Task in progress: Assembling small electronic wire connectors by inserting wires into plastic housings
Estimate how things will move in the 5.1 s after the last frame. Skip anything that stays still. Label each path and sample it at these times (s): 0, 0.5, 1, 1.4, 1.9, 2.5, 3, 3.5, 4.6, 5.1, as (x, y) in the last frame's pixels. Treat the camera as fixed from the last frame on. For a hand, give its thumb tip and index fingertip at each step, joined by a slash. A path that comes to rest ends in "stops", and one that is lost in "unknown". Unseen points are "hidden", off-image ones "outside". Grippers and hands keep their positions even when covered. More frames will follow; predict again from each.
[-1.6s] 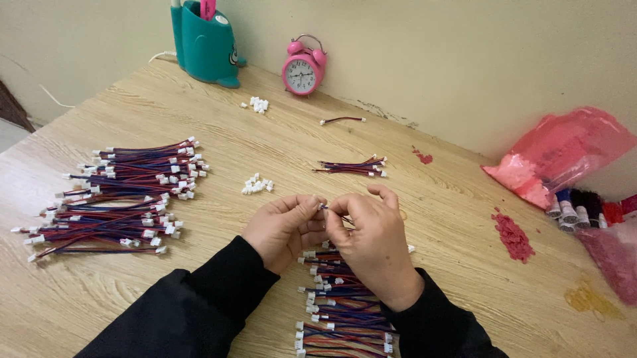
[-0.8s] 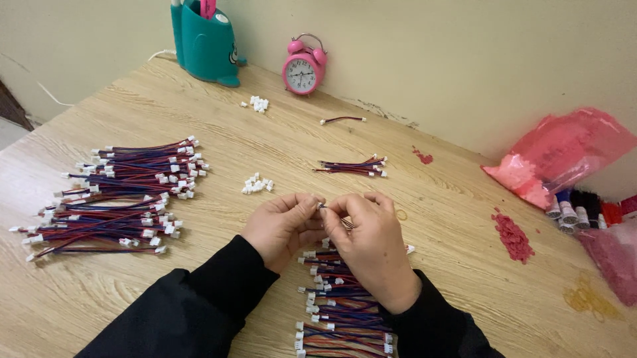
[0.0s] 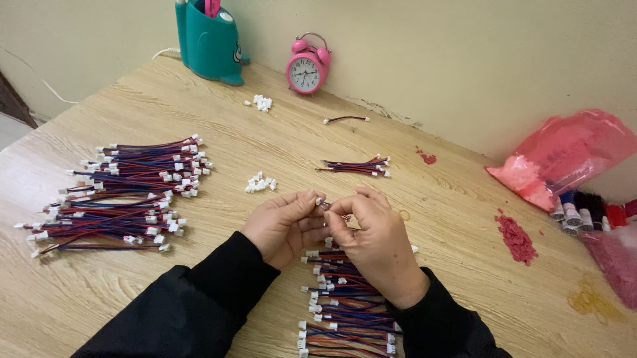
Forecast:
red and blue wire pair with white connector: (345, 217) (335, 209) (334, 209) (337, 211) (338, 214) (340, 215) (330, 204) (340, 211) (331, 208) (331, 210)
small white connector housing: (320, 201) (320, 201) (322, 202) (323, 205) (325, 207) (330, 210) (317, 197) (324, 203) stops
left hand: (313, 196)/(321, 201) (314, 196)/(323, 201) (316, 196)/(322, 205) (318, 200)/(324, 207) (318, 200)/(330, 205) (324, 206)/(333, 210) (309, 192)/(321, 196) (316, 197)/(324, 203) (312, 197)/(320, 199) (316, 198)/(317, 194)
right hand: (330, 212)/(334, 217) (334, 212)/(335, 217) (334, 212)/(334, 218) (334, 212)/(335, 220) (338, 215)/(337, 223) (336, 212)/(334, 223) (334, 210)/(325, 208) (324, 215)/(324, 202) (324, 214)/(326, 215) (330, 213)/(333, 215)

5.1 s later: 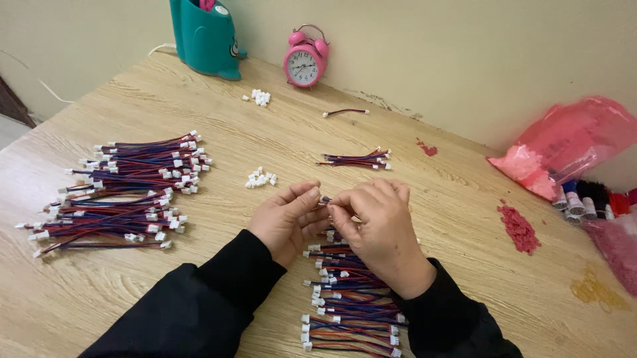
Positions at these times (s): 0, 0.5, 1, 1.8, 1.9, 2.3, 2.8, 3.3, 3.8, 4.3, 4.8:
red and blue wire pair with white connector: (332, 203) (334, 203) (335, 203) (336, 203) (336, 203) (335, 204) (358, 223) stops
small white connector housing: (321, 199) (325, 200) (324, 200) (325, 200) (325, 200) (327, 202) (325, 207) (323, 213) (321, 219) stops
red and blue wire pair with white connector: hidden hidden hidden hidden hidden hidden hidden (354, 165) (365, 168) (371, 209) (361, 202)
left hand: (317, 191)/(318, 187) (317, 192)/(319, 188) (318, 193)/(319, 189) (317, 193)/(320, 189) (317, 194)/(320, 189) (320, 195)/(319, 189) (325, 200)/(326, 192) (334, 214)/(338, 213) (322, 196)/(329, 183) (363, 208)/(358, 211) (361, 207)/(361, 206)
right hand: (331, 206)/(334, 208) (336, 204)/(338, 209) (339, 203)/(339, 209) (338, 202)/(341, 211) (337, 202)/(341, 212) (335, 204)/(337, 211) (378, 170)/(374, 168) (369, 170)/(373, 164) (393, 171)/(397, 182) (378, 208)/(372, 212) (366, 203)/(358, 200)

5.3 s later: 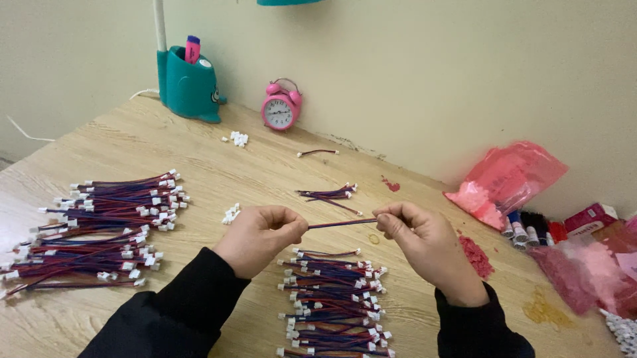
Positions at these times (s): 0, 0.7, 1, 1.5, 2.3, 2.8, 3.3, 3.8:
red and blue wire pair with white connector: (341, 224) (337, 225) (337, 226) (334, 227) (332, 225) (332, 230) (333, 232) (331, 234)
left hand: (303, 227)/(305, 228) (301, 215)/(303, 214) (308, 221)/(308, 223) (308, 221)/(308, 225) (305, 216)/(307, 226) (306, 218)/(309, 224) stops
right hand: (383, 218)/(376, 217) (329, 220)/(335, 234) (328, 221)/(340, 236) (323, 226)/(322, 231) (325, 220)/(327, 233) (323, 225)/(323, 234) (324, 228)/(324, 239) (322, 230)/(318, 238)

